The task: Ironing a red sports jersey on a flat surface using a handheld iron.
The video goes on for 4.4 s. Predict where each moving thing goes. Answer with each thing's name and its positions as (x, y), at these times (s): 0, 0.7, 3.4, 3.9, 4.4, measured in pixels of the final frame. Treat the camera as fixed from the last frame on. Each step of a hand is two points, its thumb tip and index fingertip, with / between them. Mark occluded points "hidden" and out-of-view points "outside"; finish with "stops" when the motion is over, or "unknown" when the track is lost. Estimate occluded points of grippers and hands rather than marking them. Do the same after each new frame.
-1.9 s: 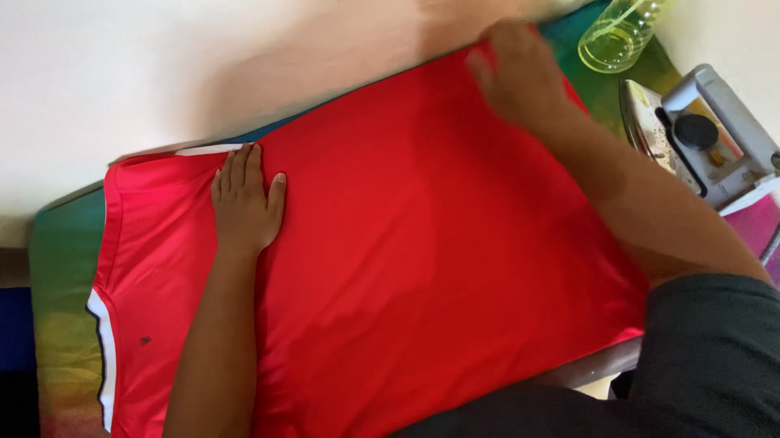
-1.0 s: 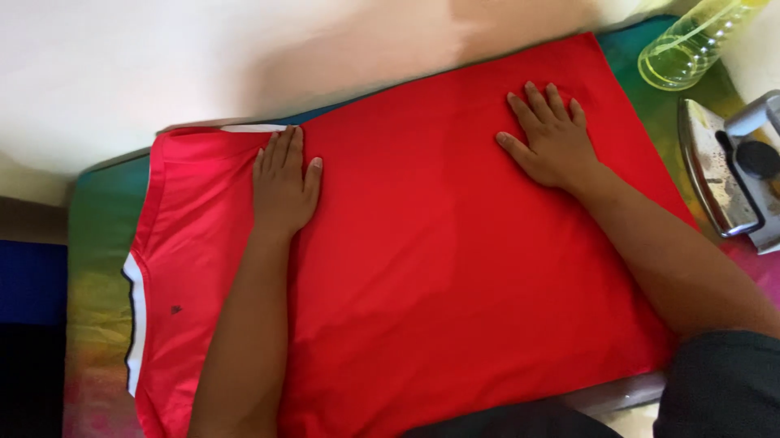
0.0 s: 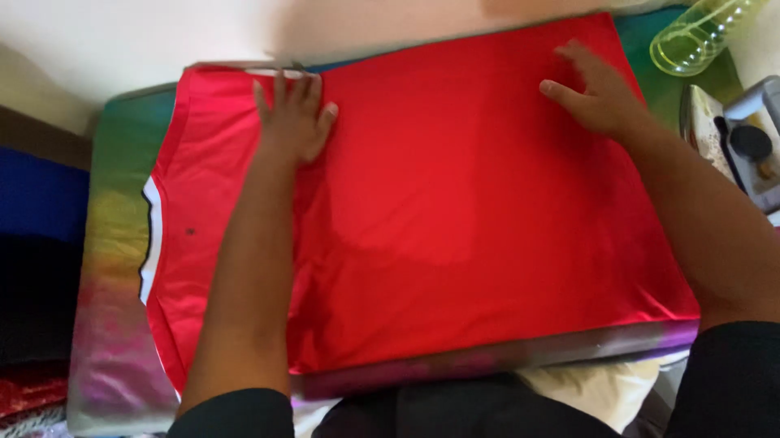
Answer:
gray handheld iron: (735, 146) (735, 146) (735, 146) (729, 161) hidden
left hand: (334, 105)/(317, 76) (156, 160)/(152, 173) (164, 303)/(104, 287) (506, 363)/(501, 292) (504, 375)/(520, 316)
right hand: (547, 87)/(558, 48) (600, 78)/(625, 92) (771, 233)/outside (724, 114)/outside unknown

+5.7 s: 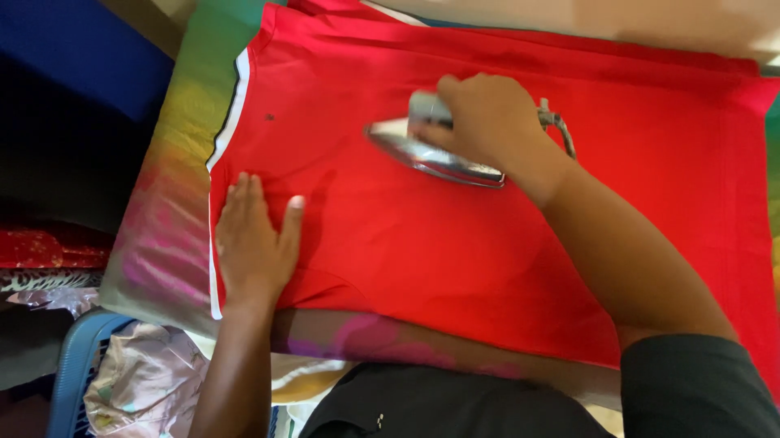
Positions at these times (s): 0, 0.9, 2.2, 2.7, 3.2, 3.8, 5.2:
gray handheld iron: (441, 146) (413, 107) (745, 176) (613, 220) (758, 169) (689, 161) (551, 85)
left hand: (299, 200)/(250, 175) (282, 212)/(229, 182) (398, 107)/(382, 66) (397, 130)/(371, 89) (394, 127)/(372, 86) (467, 207)/(465, 147) (503, 266)/(511, 204)
right hand: (414, 130)/(457, 110) (380, 86)/(425, 66) (726, 136)/outside (602, 191)/(652, 190) (753, 123)/outside (664, 142)/(749, 128) (520, 54)/(560, 10)

